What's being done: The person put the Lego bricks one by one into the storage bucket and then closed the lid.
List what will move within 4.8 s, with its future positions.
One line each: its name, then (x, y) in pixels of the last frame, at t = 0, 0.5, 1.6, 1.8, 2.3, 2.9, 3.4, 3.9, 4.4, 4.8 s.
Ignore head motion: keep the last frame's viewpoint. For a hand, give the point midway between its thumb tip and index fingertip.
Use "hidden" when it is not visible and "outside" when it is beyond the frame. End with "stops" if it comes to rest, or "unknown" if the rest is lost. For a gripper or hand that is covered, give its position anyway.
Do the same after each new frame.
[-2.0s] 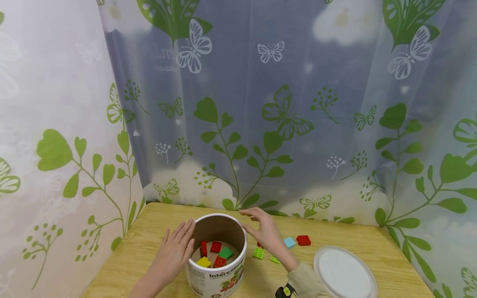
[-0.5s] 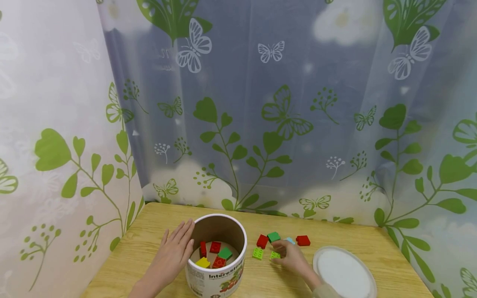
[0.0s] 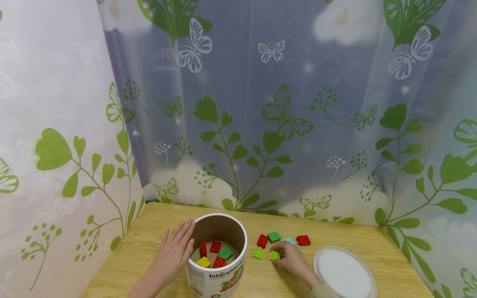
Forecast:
lime green Lego brick: (275, 255) (274, 244) (264, 223) (256, 220) (229, 224) (215, 236) (214, 256) stops
right hand: (270, 250) (270, 240) (259, 221) (251, 217) (227, 221) (214, 232) (211, 230) (222, 217) (243, 214) (254, 225)

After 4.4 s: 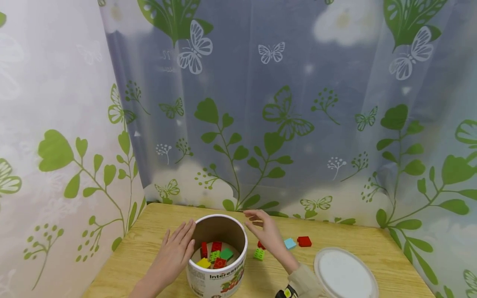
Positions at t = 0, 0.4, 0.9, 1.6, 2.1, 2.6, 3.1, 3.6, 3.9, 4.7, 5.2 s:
lime green Lego brick: (259, 254) (259, 254) (259, 254) (258, 255) (264, 246) (265, 237) (264, 225) (244, 216) (233, 219) (223, 230) (233, 250)
right hand: (244, 214) (255, 226) (255, 245) (255, 250) (261, 242) (262, 233) (260, 221) (242, 213) (232, 216) (222, 226) (222, 226)

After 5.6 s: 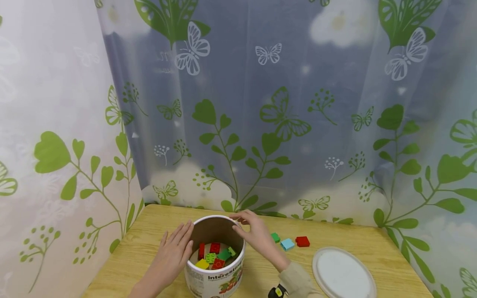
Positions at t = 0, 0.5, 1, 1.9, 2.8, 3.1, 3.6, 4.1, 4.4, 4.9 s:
red Lego brick: (302, 242) (302, 242) (302, 242) (302, 242) (298, 233) (294, 231) (285, 227) (274, 223) (265, 221) (242, 220)
right hand: (231, 218) (247, 214) (273, 213) (294, 233) (291, 231) (287, 227) (279, 223) (268, 220) (259, 218) (238, 218)

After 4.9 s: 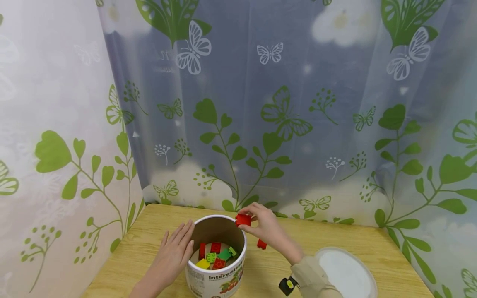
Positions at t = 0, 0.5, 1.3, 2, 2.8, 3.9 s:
red Lego brick: (243, 220) (226, 228) (215, 253) stops
right hand: (239, 217) (221, 225) (221, 224) (240, 215) (274, 221) (283, 237)

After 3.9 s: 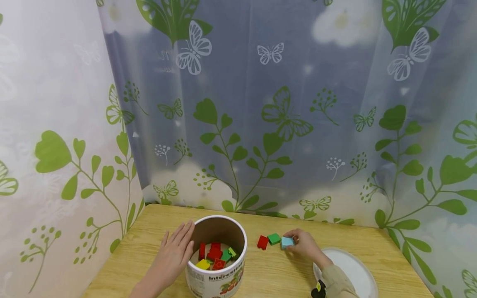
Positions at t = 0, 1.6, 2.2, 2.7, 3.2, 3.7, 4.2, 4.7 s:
light blue Lego brick: (287, 242) (268, 221) (240, 218) (221, 227) (215, 236) (206, 253) stops
right hand: (283, 238) (263, 219) (238, 216) (220, 224) (214, 233) (211, 234) (223, 220) (245, 212)

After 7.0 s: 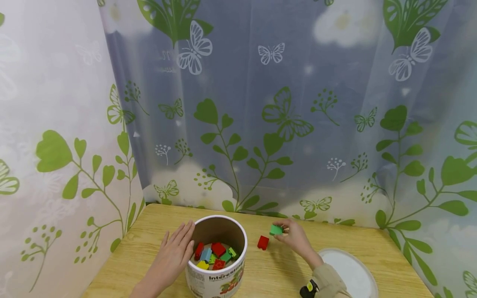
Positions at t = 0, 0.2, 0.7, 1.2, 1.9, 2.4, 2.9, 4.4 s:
green Lego brick: (277, 230) (275, 227) (266, 220) (240, 219) (218, 235) (217, 241) (210, 257) (210, 257)
right hand: (272, 226) (270, 224) (261, 217) (237, 216) (216, 231) (215, 237) (219, 223) (257, 230)

